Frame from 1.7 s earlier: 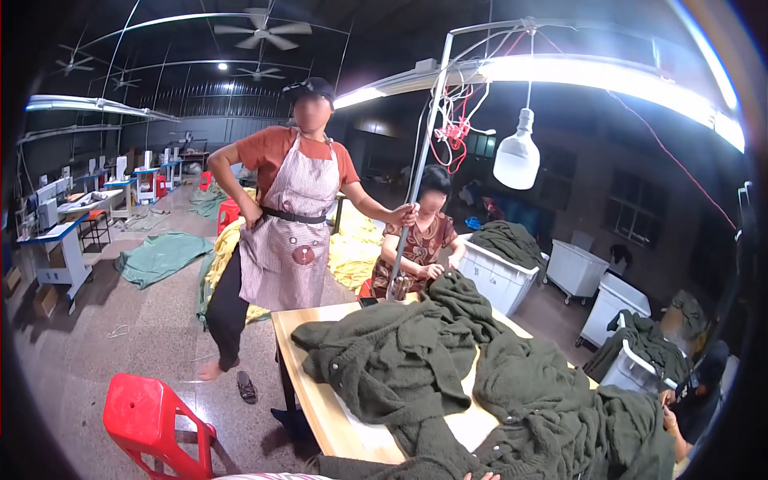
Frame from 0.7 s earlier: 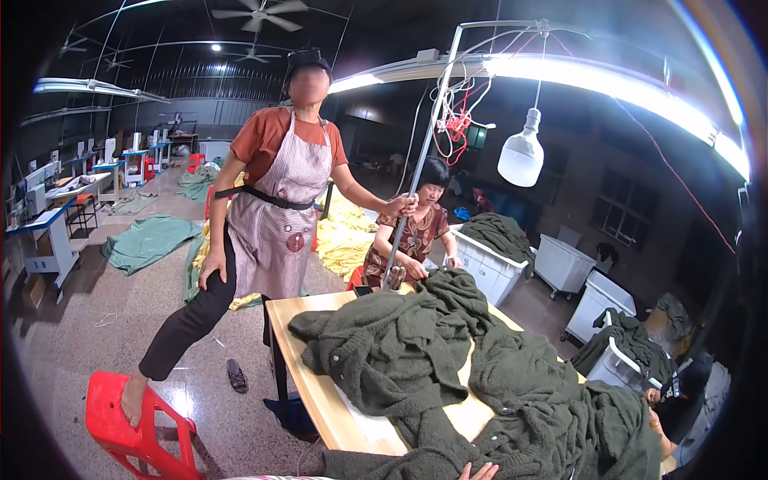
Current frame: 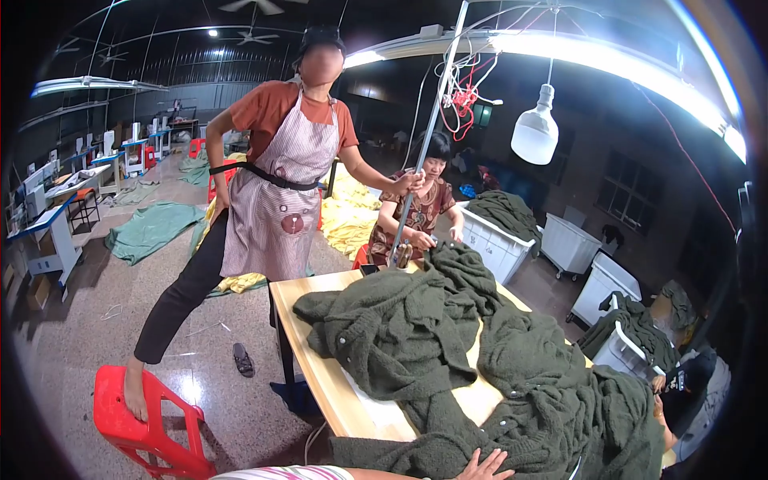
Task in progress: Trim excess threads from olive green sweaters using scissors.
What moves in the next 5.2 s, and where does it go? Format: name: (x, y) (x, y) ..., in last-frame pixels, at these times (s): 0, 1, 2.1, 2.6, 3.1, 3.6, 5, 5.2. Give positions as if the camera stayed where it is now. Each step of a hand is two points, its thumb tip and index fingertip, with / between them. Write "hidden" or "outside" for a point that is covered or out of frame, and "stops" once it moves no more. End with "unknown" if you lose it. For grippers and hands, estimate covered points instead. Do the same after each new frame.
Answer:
red air blow gun: hidden hidden (541, 477) outside hidden outside (525, 413) (489, 438)
bundle of olive green sweaters: (576, 426) (576, 426) (576, 426) (576, 426) (576, 426) (600, 436) (523, 423) (516, 431)
left hand: outside/(510, 471) outside/(507, 472) outside/(492, 459) (450, 464)/(477, 443) (542, 479)/(552, 468) (580, 474)/(564, 464) (473, 380)/(482, 380) (452, 408)/(457, 413)

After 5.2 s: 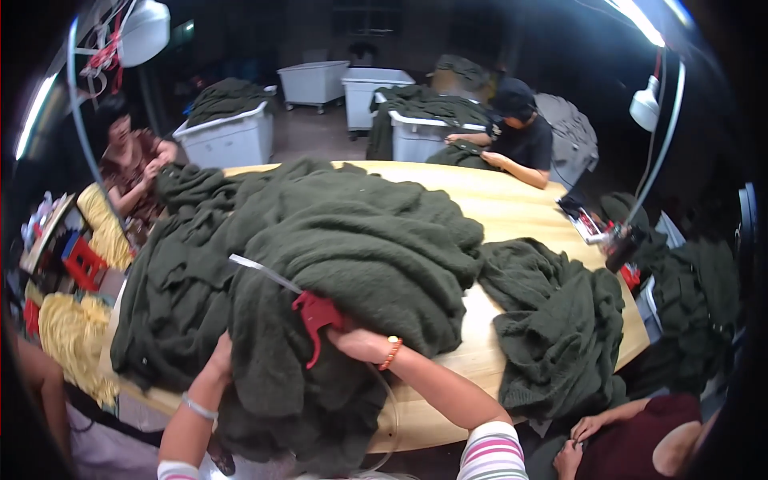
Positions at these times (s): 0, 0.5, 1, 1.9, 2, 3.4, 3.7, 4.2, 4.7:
red air blow gun: (317, 313) (493, 327) (491, 216) (506, 248) (517, 258) (515, 332) (517, 333) (508, 351) (517, 365)
bundle of olive green sweaters: (342, 282) (333, 300) (396, 282) (400, 276) (404, 274) (346, 420) stops
olive green buttoned sweater: (280, 206) (280, 206) (280, 206) (280, 206) (294, 205) (316, 131) (368, 57) (391, 277) (388, 278)
left hand: (249, 327)/(264, 323) (267, 267)/(244, 239) (379, 294)/(348, 265) (269, 251)/(248, 229) (274, 231)/(261, 226) (299, 0)/outside outside (325, 350)/(301, 296) (440, 251)/(435, 239)
right hand: (333, 349)/(323, 332) (478, 347)/(474, 328) (477, 251)/(460, 253) (504, 266)/(492, 267) (511, 273)/(499, 273) (499, 351)/(498, 331) (500, 352)/(498, 330) (490, 365)/(488, 345) (498, 375)/(494, 360)

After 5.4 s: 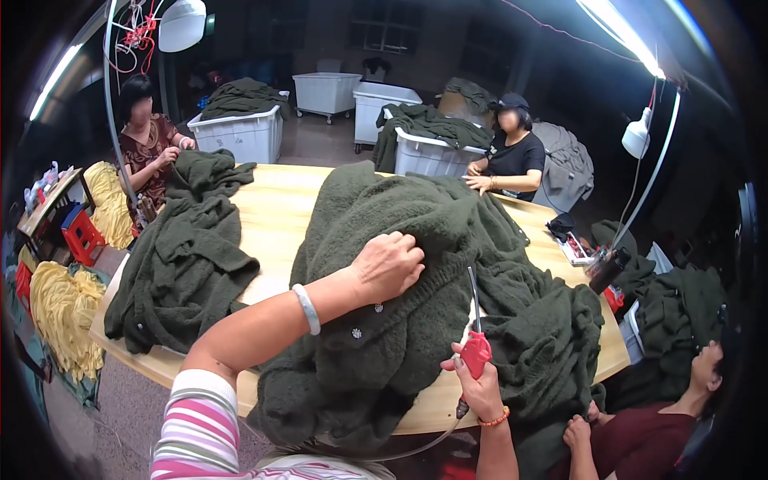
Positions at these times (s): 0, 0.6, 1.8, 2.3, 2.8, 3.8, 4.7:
red air blow gun: (475, 353) hidden (437, 378) (431, 391) (416, 410) (479, 397) (481, 374)
olive green buttoned sweater: (390, 270) (369, 223) (380, 257) (382, 261) (381, 266) (344, 244) (280, 271)
left hand: (416, 274)/(420, 261) (412, 246)/(412, 240) (384, 289)/(378, 279) (360, 327)/(363, 308) (351, 325)/(345, 317) (258, 216)/(262, 187) (261, 299)/(256, 287)
right hand: (460, 360)/(456, 349) (441, 359)/(440, 348) (427, 392)/(429, 384) (429, 401)/(427, 389) (410, 420)/(413, 405) (469, 405)/(469, 390) (466, 381)/(467, 366)

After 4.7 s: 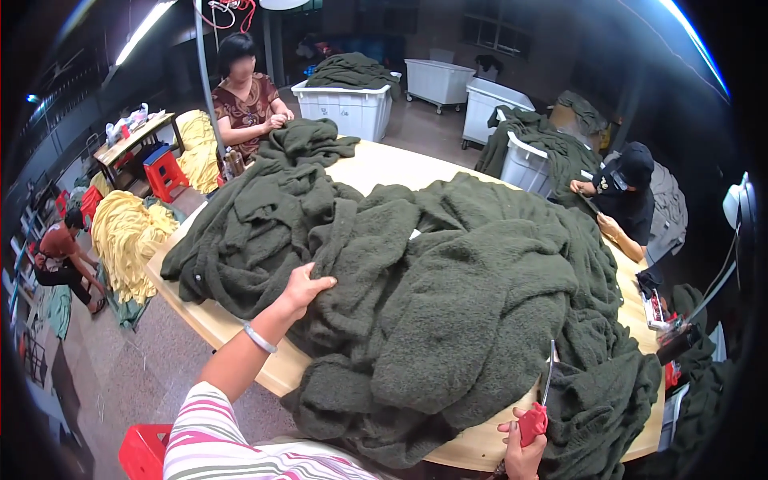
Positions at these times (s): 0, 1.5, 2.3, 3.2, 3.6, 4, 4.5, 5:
red air blow gun: (533, 422) (391, 399) (381, 380) (366, 357) (364, 355) (361, 361) (361, 351) (361, 352)
olive green buttoned sweater: (364, 258) (353, 262) (357, 262) (347, 259) (349, 256) (349, 255) (355, 255) (346, 259)
left hand: (335, 281)/(333, 267) (339, 310)/(343, 297) (319, 259)/(326, 262) (313, 275)/(322, 276) (318, 281)/(325, 283) (317, 282)/(321, 288) (312, 247)/(319, 251) (308, 257)/(312, 263)
right hand: (515, 425)/(523, 409) (387, 409)/(393, 397) (376, 391)/(382, 369) (365, 373)/(373, 355) (365, 368)/(370, 353) (361, 375)/(366, 355) (358, 364)/(366, 345) (359, 368)/(366, 351)

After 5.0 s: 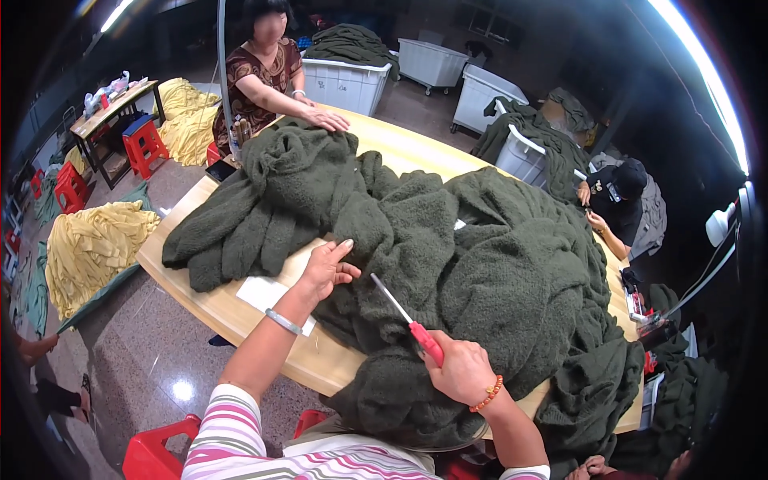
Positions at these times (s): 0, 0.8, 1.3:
red air blow gun: (426, 342) (437, 371) (427, 378)
left hand: (350, 243)/(351, 249) (358, 277)/(361, 282) (355, 276)/(361, 277)
right hand: (426, 358)/(429, 340) (439, 384)/(441, 370) (432, 391)/(435, 377)

